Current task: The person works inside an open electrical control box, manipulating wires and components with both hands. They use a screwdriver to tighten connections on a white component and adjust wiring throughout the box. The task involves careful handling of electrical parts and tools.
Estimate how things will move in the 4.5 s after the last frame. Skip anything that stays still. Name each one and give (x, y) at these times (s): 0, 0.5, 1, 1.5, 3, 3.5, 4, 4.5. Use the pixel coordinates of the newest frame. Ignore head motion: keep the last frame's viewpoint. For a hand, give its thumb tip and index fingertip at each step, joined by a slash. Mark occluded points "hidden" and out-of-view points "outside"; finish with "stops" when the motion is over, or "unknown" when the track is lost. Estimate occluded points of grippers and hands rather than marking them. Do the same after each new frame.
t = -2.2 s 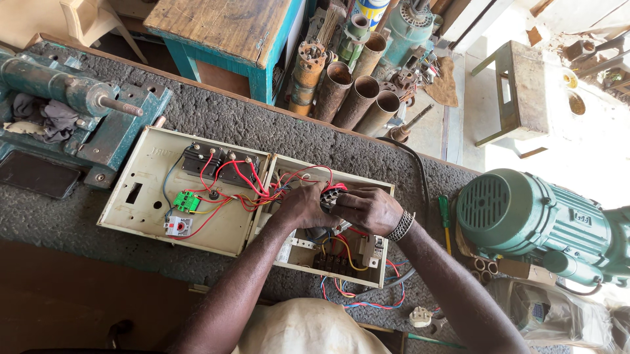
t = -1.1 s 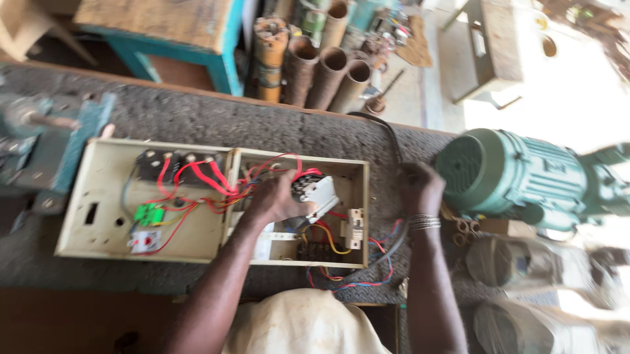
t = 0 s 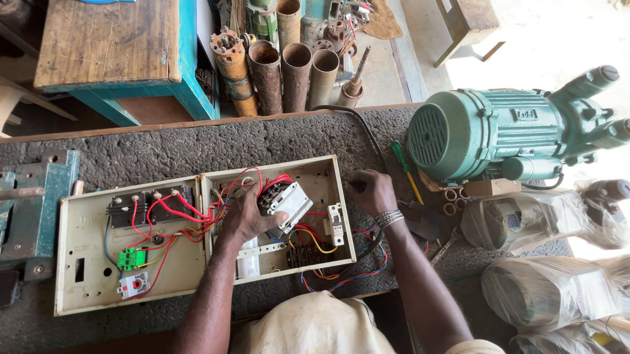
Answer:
right hand: (348, 186)/(350, 180) (310, 204)/(312, 199) (308, 203)/(310, 198) (305, 199)/(311, 200) stops

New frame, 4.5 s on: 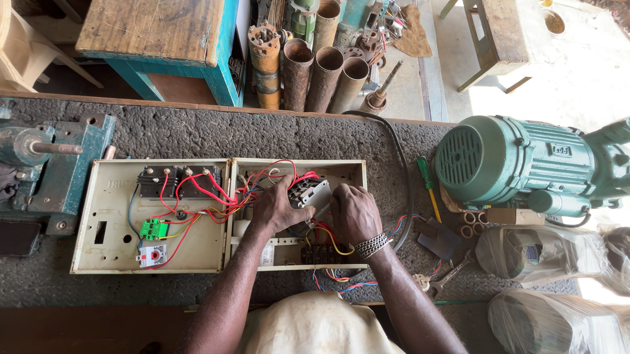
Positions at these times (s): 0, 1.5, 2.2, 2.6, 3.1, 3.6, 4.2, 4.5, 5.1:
green-handled screwdriver with yellow shaft: (431, 190) (431, 190) (431, 190) (431, 190) (431, 190) (431, 190) (431, 190) (435, 183) (478, 240)
left hand: (312, 213)/(295, 187) (310, 213)/(296, 180) (312, 212)/(296, 180) (312, 213)/(297, 181) (312, 212)/(299, 181) (313, 208)/(296, 183) (315, 207)/(300, 181) (316, 205)/(300, 179) (317, 209)/(302, 176)
right hand: (333, 198)/(338, 198) (331, 201)/(336, 198) (336, 210)/(338, 194) (330, 207)/(336, 195) (333, 206)/(337, 196) (330, 199)/(335, 191) (415, 195)/(415, 195) (440, 203)/(440, 202) (435, 218)/(447, 211)

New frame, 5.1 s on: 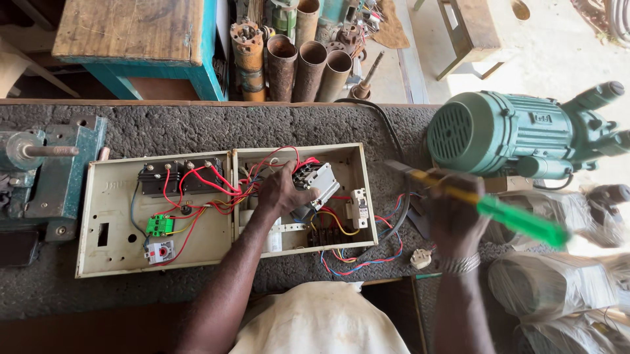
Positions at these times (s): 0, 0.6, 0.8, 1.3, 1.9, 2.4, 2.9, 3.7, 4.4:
green-handled screwdriver with yellow shaft: (476, 202) (397, 213) (395, 210) (394, 207) (387, 201) (393, 213) (395, 207) (385, 207) (392, 206)
right hand: (434, 188)/(445, 180) (367, 209)/(371, 202) (364, 207)/(368, 200) (365, 206)/(368, 200) (359, 199)/(358, 196) (362, 207)/(361, 206) stops

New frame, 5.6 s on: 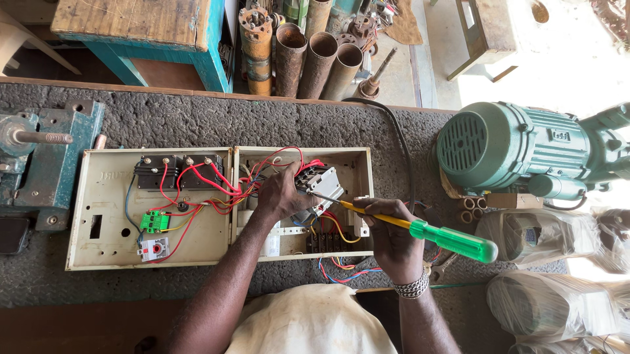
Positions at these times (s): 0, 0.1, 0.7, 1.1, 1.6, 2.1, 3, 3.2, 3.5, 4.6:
green-handled screwdriver with yellow shaft: (404, 223) (402, 221) (399, 213) (402, 219) (404, 219) (406, 215) (408, 214) (408, 213) (407, 208) (401, 202)
right hand: (368, 215)/(368, 210) (367, 214)/(367, 208) (359, 208)/(362, 198) (362, 209)/(361, 204) (364, 210)/(363, 206) (361, 208)/(367, 200) (363, 205)/(370, 201) (363, 204)/(369, 199) (360, 204)/(360, 198) (352, 203)/(352, 192)

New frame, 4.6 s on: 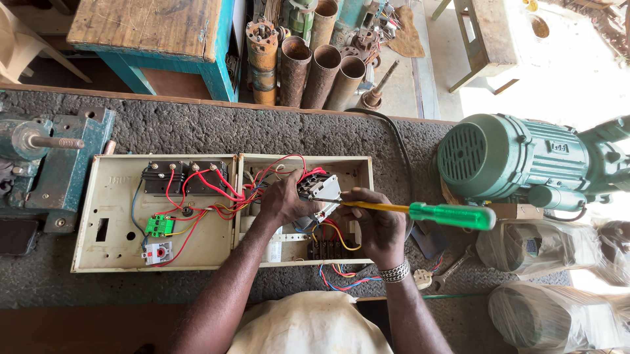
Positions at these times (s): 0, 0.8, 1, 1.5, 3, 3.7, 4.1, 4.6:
green-handled screwdriver with yellow shaft: (402, 208) (396, 210) (393, 214) (388, 205) (388, 207) (389, 207) (414, 236) (410, 240)
left hand: (327, 209)/(307, 178) (325, 207)/(308, 173) (326, 207)/(309, 174) (325, 207)/(305, 173) (325, 207)/(296, 166) (323, 207)/(296, 166) (322, 205)/(301, 168) (325, 204)/(306, 173)
right hand: (354, 209)/(354, 198) (348, 209)/(351, 197) (345, 208)/(347, 198) (341, 205)/(346, 192) (340, 203)/(346, 192) (345, 203)/(351, 196) (366, 223)/(369, 217) (365, 229)/(365, 222)

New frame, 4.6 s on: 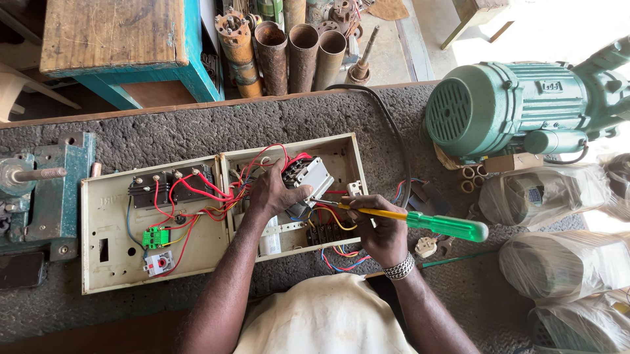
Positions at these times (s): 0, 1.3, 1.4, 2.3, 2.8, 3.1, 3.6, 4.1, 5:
green-handled screwdriver with yellow shaft: (400, 215) (389, 200) (389, 202) (383, 200) (383, 199) (386, 197) (379, 195) (383, 205) (413, 188)
right hand: (353, 211)/(351, 204) (347, 206)/(345, 191) (347, 206)/(344, 195) (342, 204)/(344, 193) (344, 204)/(342, 194) (343, 201)/(344, 192) (345, 203)/(343, 193) (344, 206)/(346, 197) (373, 182)/(378, 179)

